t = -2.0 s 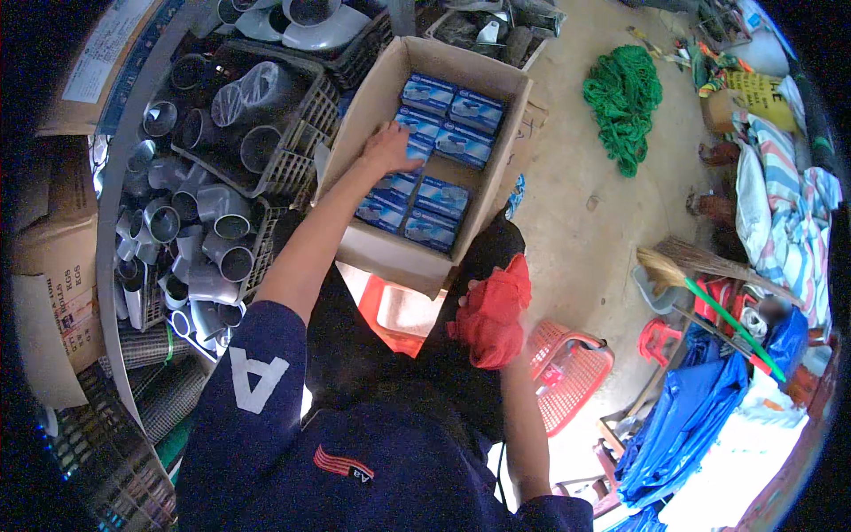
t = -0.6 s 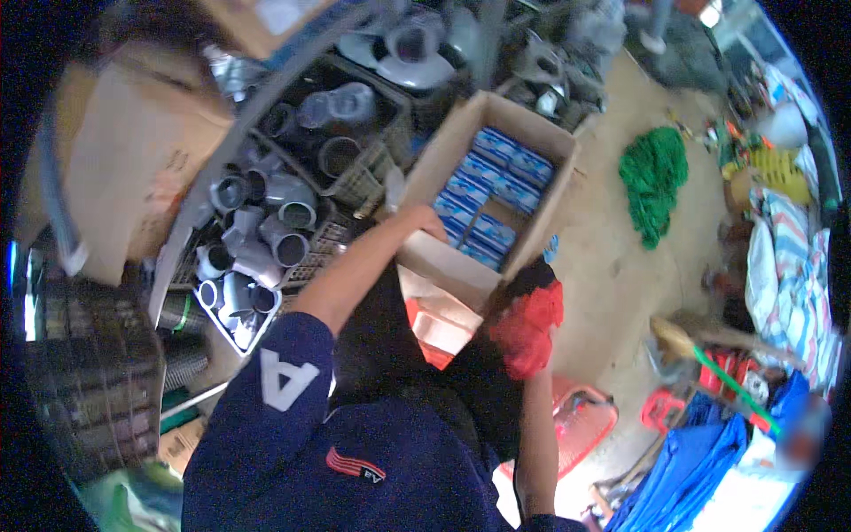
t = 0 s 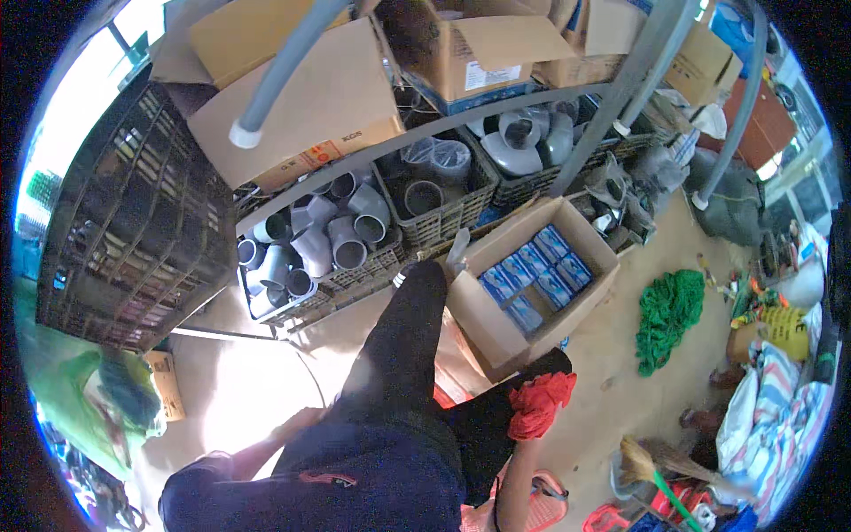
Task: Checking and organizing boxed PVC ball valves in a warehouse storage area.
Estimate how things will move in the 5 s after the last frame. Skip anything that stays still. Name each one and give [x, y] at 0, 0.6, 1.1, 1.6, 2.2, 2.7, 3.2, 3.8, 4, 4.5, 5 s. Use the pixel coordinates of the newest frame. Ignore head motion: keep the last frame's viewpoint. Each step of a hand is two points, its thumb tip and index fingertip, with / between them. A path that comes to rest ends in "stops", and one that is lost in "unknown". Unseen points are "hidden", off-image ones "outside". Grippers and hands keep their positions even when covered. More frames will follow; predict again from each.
red cloth: [540, 404] [537, 398] [531, 403] [526, 400] [528, 397] [524, 395] [526, 394] [535, 401] [533, 403] [458, 406] [448, 408]
left hand: [330, 413]/[338, 403] [334, 415]/[346, 397] [344, 417]/[343, 409] [359, 415]/[363, 404] [347, 407]/[341, 398] [337, 411]/[335, 396] [335, 414]/[335, 391] [347, 382]/[345, 383] [390, 368]/[394, 356] [458, 381]/[483, 375] [464, 392]/[478, 361]
right hand: [558, 401]/[550, 381] [559, 397]/[543, 374] [552, 404]/[540, 382] [549, 398]/[536, 378] [550, 396]/[539, 376] [545, 394]/[533, 374] [548, 392]/[535, 373] [560, 398]/[551, 377] [565, 399]/[555, 373] [440, 437]/[462, 415] [410, 448]/[452, 388]

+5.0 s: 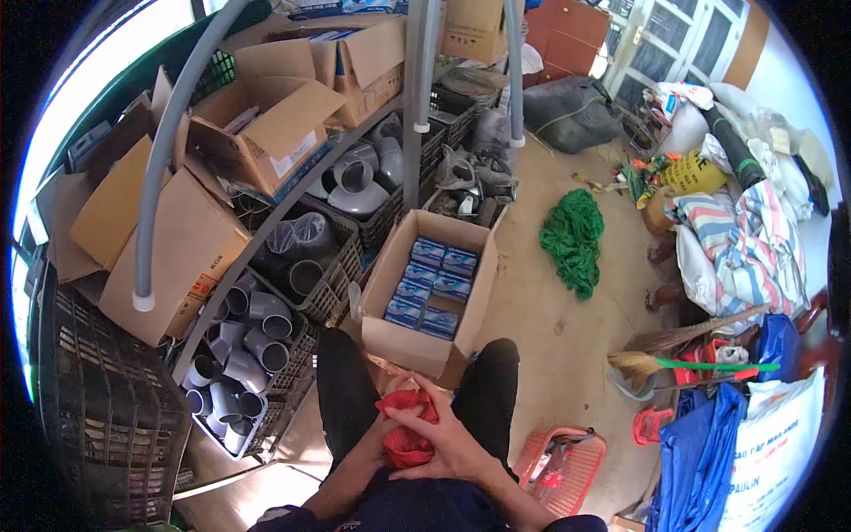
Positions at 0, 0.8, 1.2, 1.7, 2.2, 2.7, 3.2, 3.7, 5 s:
red cloth: [407, 427] [506, 362] [502, 351] [505, 363] [518, 348] [599, 331] [634, 334] [680, 338] [687, 345]
left hand: [413, 408]/[411, 378] [352, 354]/[343, 339] [352, 356]/[331, 333] [354, 355]/[333, 335] [365, 369]/[361, 370] [381, 60]/[380, 58] [334, 54]/[326, 51] [340, 71]/[329, 60] [346, 58]/[325, 51]
right hand: [399, 474]/[390, 409] [488, 378]/[512, 352] [487, 364]/[512, 341] [488, 377]/[511, 353] [511, 351]/[523, 337] [597, 320]/[599, 322] [611, 322]/[624, 313] [635, 310]/[646, 305] [680, 297]/[680, 297]

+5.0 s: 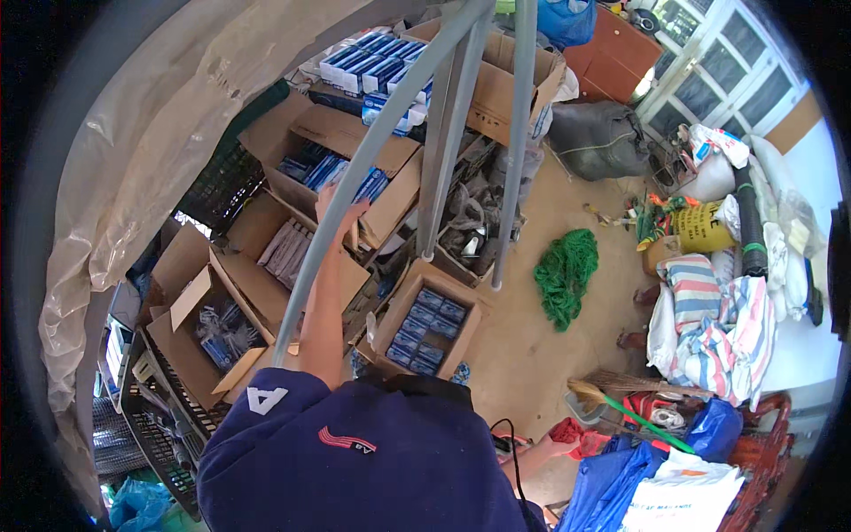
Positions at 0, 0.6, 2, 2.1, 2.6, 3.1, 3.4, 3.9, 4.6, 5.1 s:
red cloth: [576, 438] [559, 345] [401, 333] [427, 322] [413, 339] [435, 338] [441, 347] [458, 369] [451, 353] [426, 360]
small blue and white valve box: [351, 186] [390, 271] [393, 289] [387, 300] [392, 300] [396, 307] [400, 314] [410, 360] [404, 342] [401, 339]
left hand: [367, 204]/[349, 184] [366, 273]/[402, 259] [376, 295]/[389, 279] [381, 302]/[389, 284] [376, 306]/[382, 296] [398, 312]/[403, 290] [406, 326]/[411, 302] [409, 395]/[433, 339] [391, 333]/[406, 327] [398, 326]/[402, 311]
right hand: [585, 407]/[591, 402] [549, 357]/[580, 338] [398, 367]/[407, 312] [412, 353]/[433, 303] [401, 364]/[424, 316] [409, 365]/[444, 320] [415, 371]/[452, 328] [454, 395]/[462, 345] [440, 381]/[455, 333] [425, 388]/[426, 337]

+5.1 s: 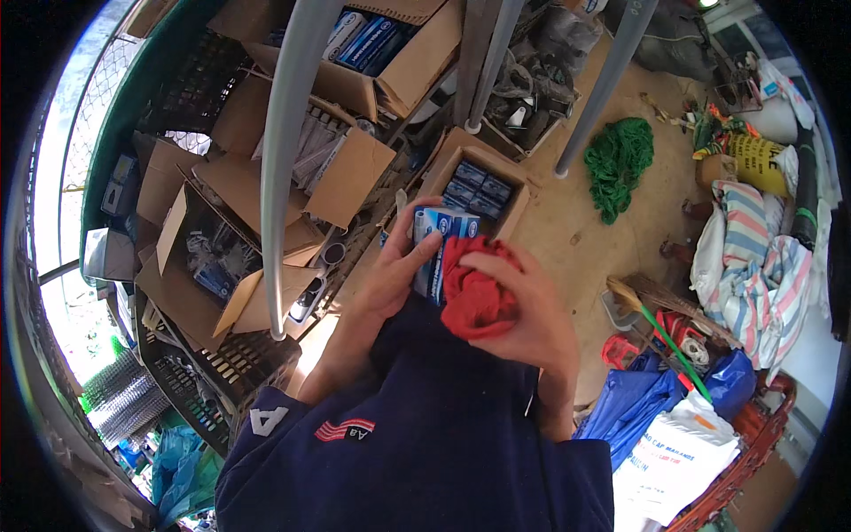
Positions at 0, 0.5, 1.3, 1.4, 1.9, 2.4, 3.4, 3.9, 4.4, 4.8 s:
red cloth: [479, 287] [498, 257] [495, 246] [489, 254] [534, 227] [566, 251] [578, 242] [578, 245] [578, 243] [584, 248]
small blue and white valve box: [440, 246] [426, 214] [440, 216] [444, 217] [437, 196] [332, 32] [379, 40] [389, 36] [383, 36] [381, 39]
left hand: [436, 230]/[441, 202] [408, 204]/[414, 187] [440, 239]/[411, 204] [449, 249]/[423, 197] [426, 214]/[409, 169] [377, 46]/[341, 40] [394, 50]/[368, 32] [405, 49]/[373, 33] [384, 56]/[363, 44] [369, 52]/[368, 25]
right hand: [474, 325]/[480, 254] [474, 303]/[495, 234] [469, 287]/[502, 222] [466, 292]/[497, 223] [507, 264]/[542, 203] [550, 275]/[585, 230] [560, 265]/[598, 221] [560, 267]/[595, 224] [560, 265]/[598, 222] [566, 269]/[605, 229]

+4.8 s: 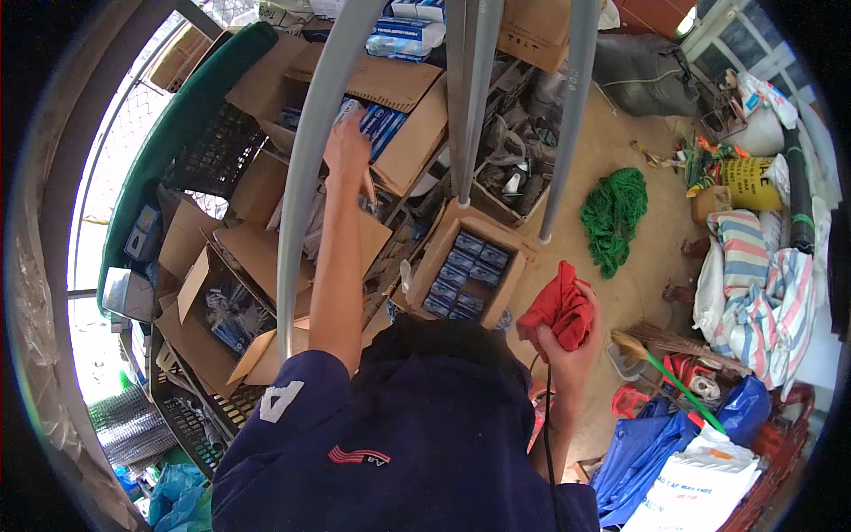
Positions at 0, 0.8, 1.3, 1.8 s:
red cloth: [557, 307] [553, 295] [521, 282] [522, 293]
small blue and white valve box: [348, 114] [374, 142] [454, 263] [442, 275]
left hand: [364, 137]/[362, 111] [359, 152]/[346, 128] [427, 269]/[439, 240] [435, 291]/[438, 238]
right hand: [541, 328]/[576, 287] [536, 317]/[572, 271] [499, 322]/[530, 250] [509, 336]/[523, 266]

